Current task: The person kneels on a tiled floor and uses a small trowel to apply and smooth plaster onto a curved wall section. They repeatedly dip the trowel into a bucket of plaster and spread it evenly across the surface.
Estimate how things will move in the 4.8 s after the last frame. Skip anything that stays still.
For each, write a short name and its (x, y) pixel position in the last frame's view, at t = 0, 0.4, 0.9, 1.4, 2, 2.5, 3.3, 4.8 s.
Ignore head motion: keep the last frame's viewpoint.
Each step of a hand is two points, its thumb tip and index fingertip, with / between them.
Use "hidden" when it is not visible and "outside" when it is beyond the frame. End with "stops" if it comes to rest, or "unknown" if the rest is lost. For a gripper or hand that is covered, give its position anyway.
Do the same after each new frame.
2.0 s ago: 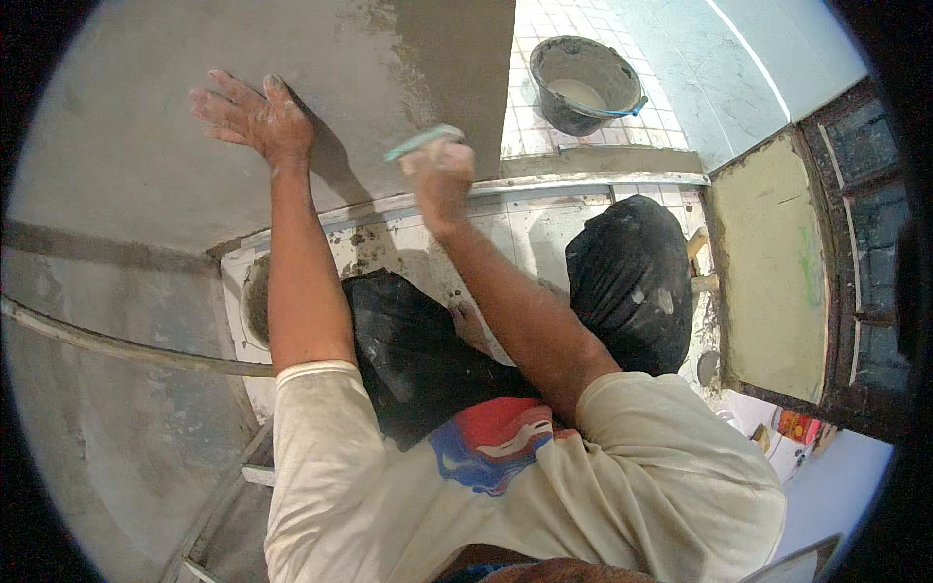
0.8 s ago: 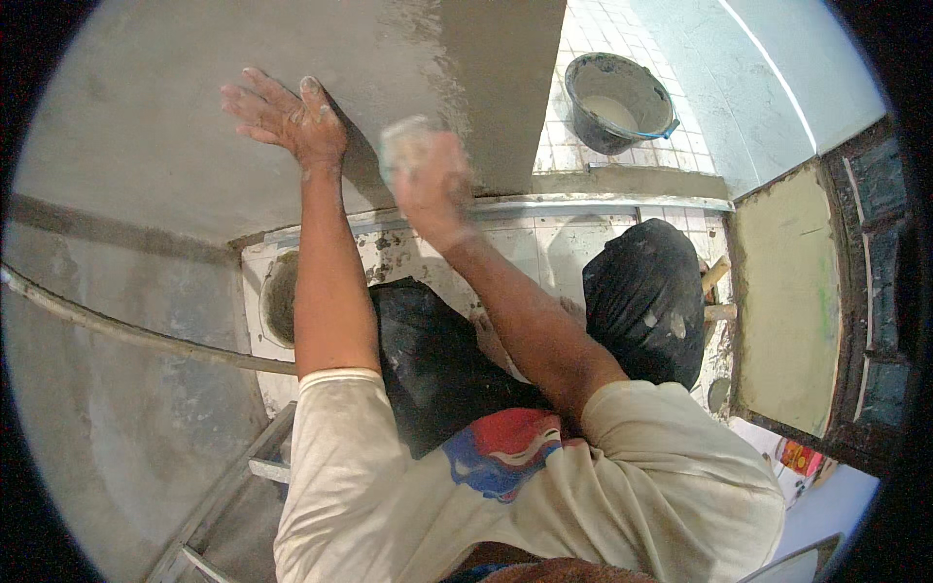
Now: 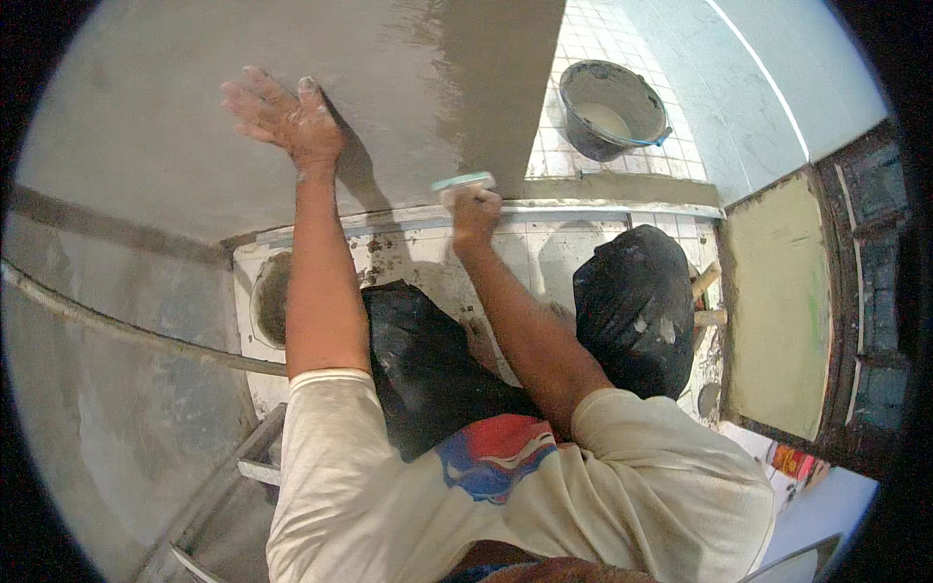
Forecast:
small green-edged plastering trowel with wooden handle: (464, 187) (466, 97) (498, 141) (456, 163) (650, 343) (634, 339) (494, 214) (473, 158)
left hand: (315, 81)/(250, 71) (309, 84)/(245, 76) (308, 84)/(243, 77) (304, 83)/(248, 74) (277, 94)/(240, 83) (268, 96)/(231, 84) (308, 87)/(245, 80) (309, 87)/(248, 79)
right hand: (457, 194)/(472, 183) (460, 113)/(487, 104) (493, 148)/(506, 151) (485, 160)/(487, 140) (652, 330)/(655, 332) (643, 331)/(642, 327) (509, 225)/(526, 202) (475, 165)/(491, 153)

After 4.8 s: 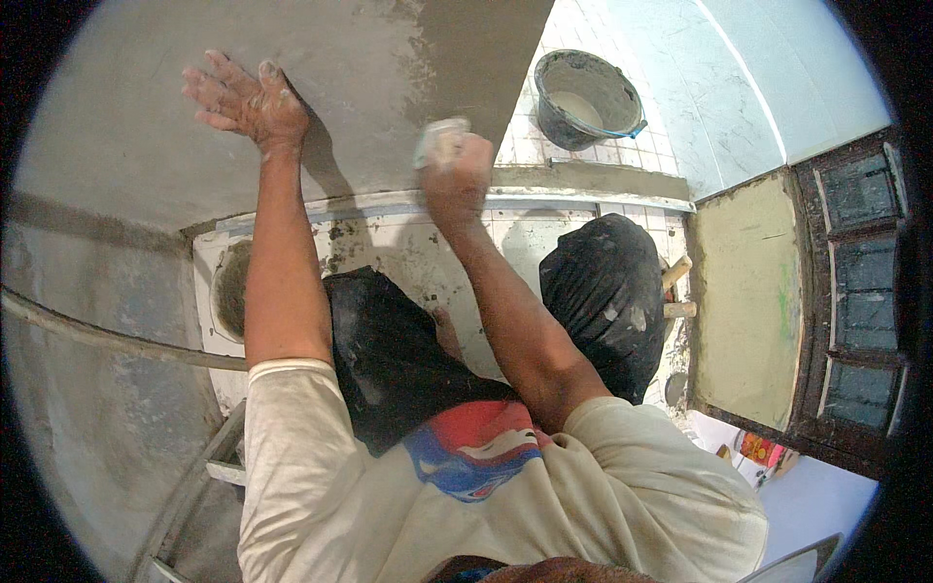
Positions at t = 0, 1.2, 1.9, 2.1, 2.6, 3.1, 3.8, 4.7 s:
small green-edged plastering trowel with wooden handle: (442, 141) (444, 94) (434, 126) (460, 169) (419, 129) (437, 72) (425, 47) (436, 88)
right hand: (443, 149)/(460, 137) (441, 105)/(468, 103) (438, 130)/(460, 127) (443, 173)/(454, 168) (424, 138)/(446, 130) (427, 90)/(455, 83) (423, 91)/(428, 63) (446, 118)/(446, 103)

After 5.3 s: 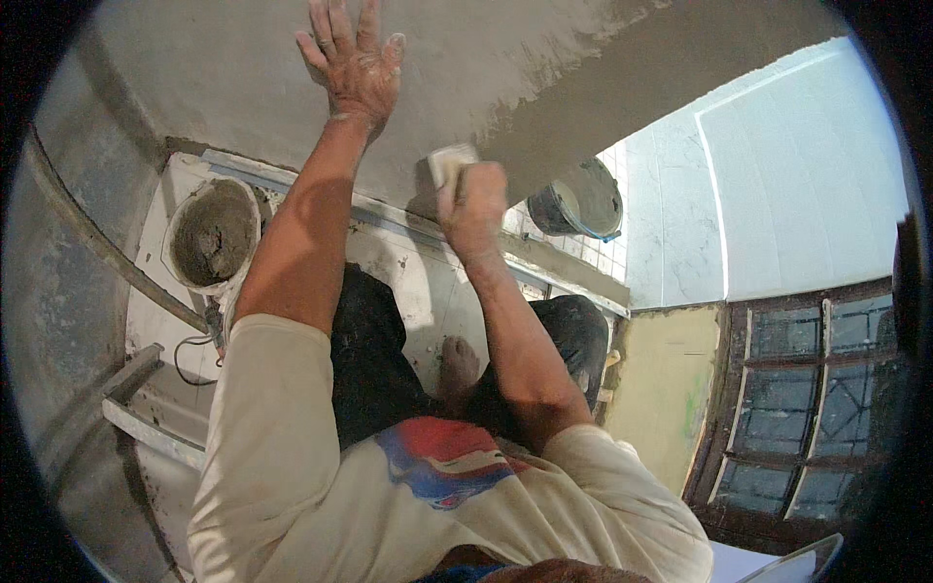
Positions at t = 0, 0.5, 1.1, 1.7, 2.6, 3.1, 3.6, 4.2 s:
small green-edged plastering trowel with wooden handle: (453, 166) (569, 103) (482, 109) (599, 91) (590, 115) (570, 200) (551, 184) (522, 164)
right hand: (454, 178)/(466, 168) (535, 126)/(558, 120) (474, 134)/(492, 121) (581, 122)/(597, 110) (580, 145)/(598, 130) (576, 218)/(590, 192) (559, 186)/(553, 176) (532, 162)/(526, 160)

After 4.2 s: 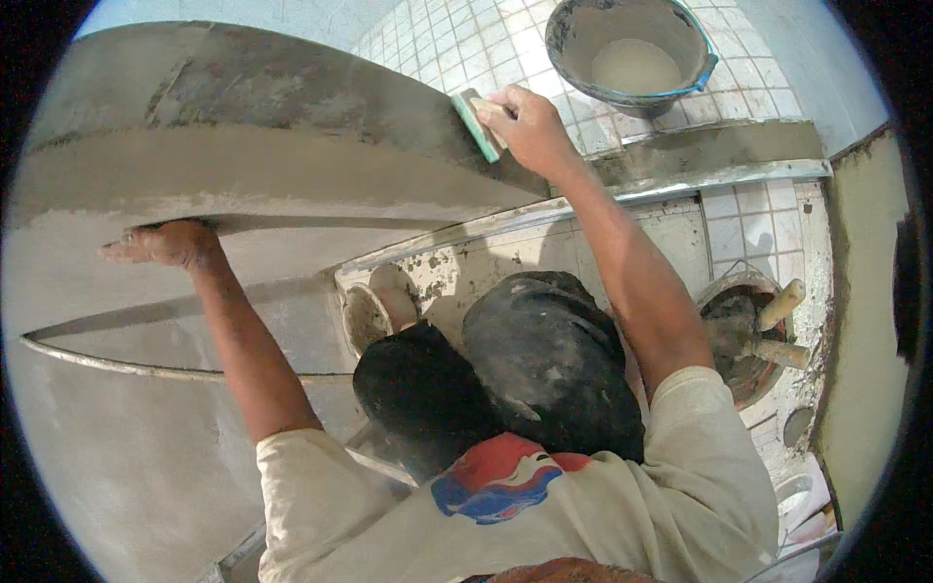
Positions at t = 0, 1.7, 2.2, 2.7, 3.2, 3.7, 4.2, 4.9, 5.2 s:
small green-edged plastering trowel with wooden handle: (480, 122) (702, 349) (636, 266) (535, 176) (520, 184) (544, 185) (528, 195) (548, 168) (522, 226)
right hand: (481, 114)/(488, 107) (717, 339)/(716, 338) (652, 268)/(637, 231) (548, 181)/(522, 168) (544, 185)/(519, 170) (549, 190)/(531, 176) (548, 199)/(534, 180) (551, 172)/(552, 158) (527, 224)/(537, 217)

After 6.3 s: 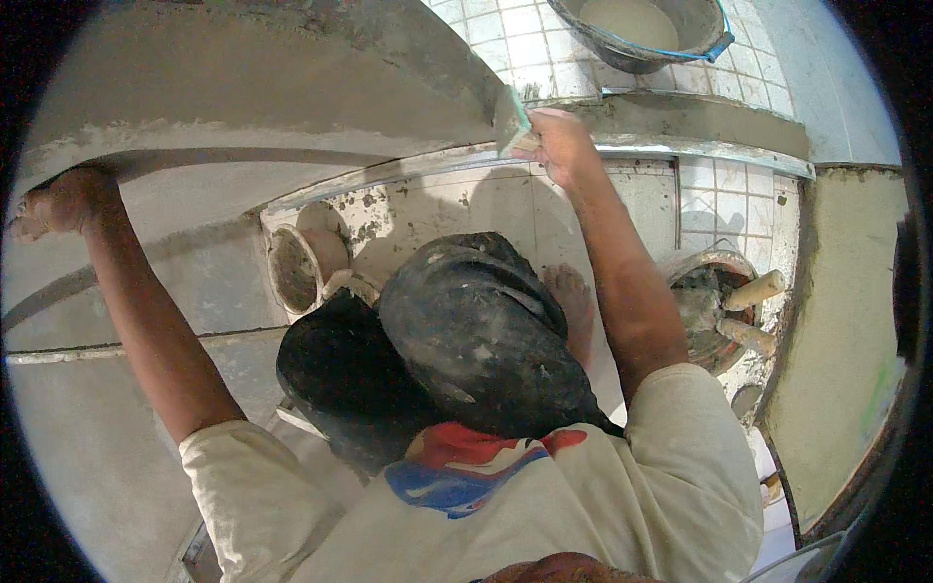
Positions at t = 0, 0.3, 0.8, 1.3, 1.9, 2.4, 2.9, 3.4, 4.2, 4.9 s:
small green-edged plastering trowel with wooden handle: (515, 124) (512, 120) (516, 123) (511, 124) (502, 92) (479, 81) (452, 47) (483, 159) (464, 138) (387, 158)
right hand: (522, 104)/(509, 112) (516, 104)/(510, 113) (516, 111)/(515, 119) (509, 111)/(510, 112) (505, 93)/(509, 95) (484, 78)/(489, 77) (464, 42)/(463, 48) (482, 164)/(491, 163) (454, 149)/(477, 147) (391, 168)/(415, 157)

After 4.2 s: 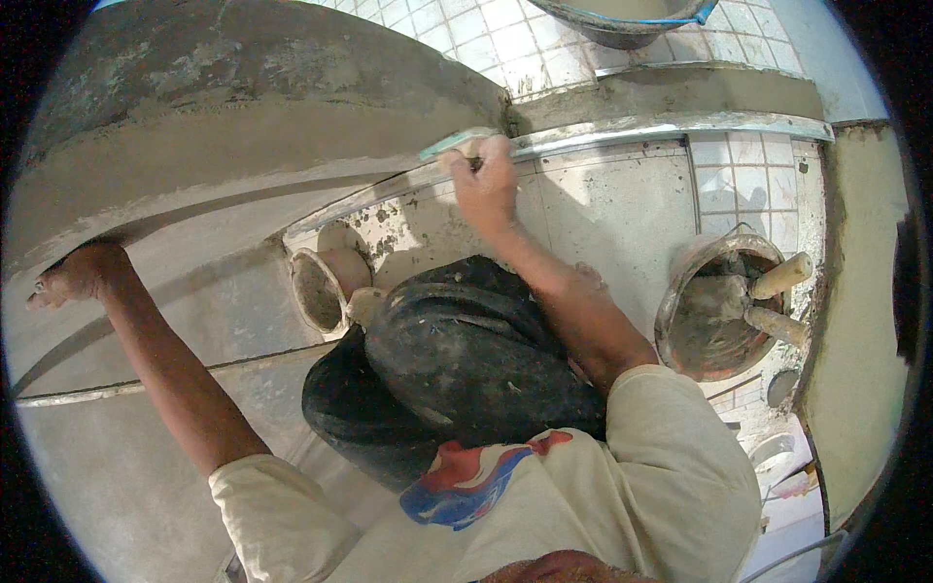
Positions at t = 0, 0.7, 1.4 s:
small green-edged plastering trowel with wooden handle: (458, 146) (377, 180) (507, 132)
right hand: (449, 158)/(472, 153) (383, 190)/(405, 176) (506, 133)/(505, 129)

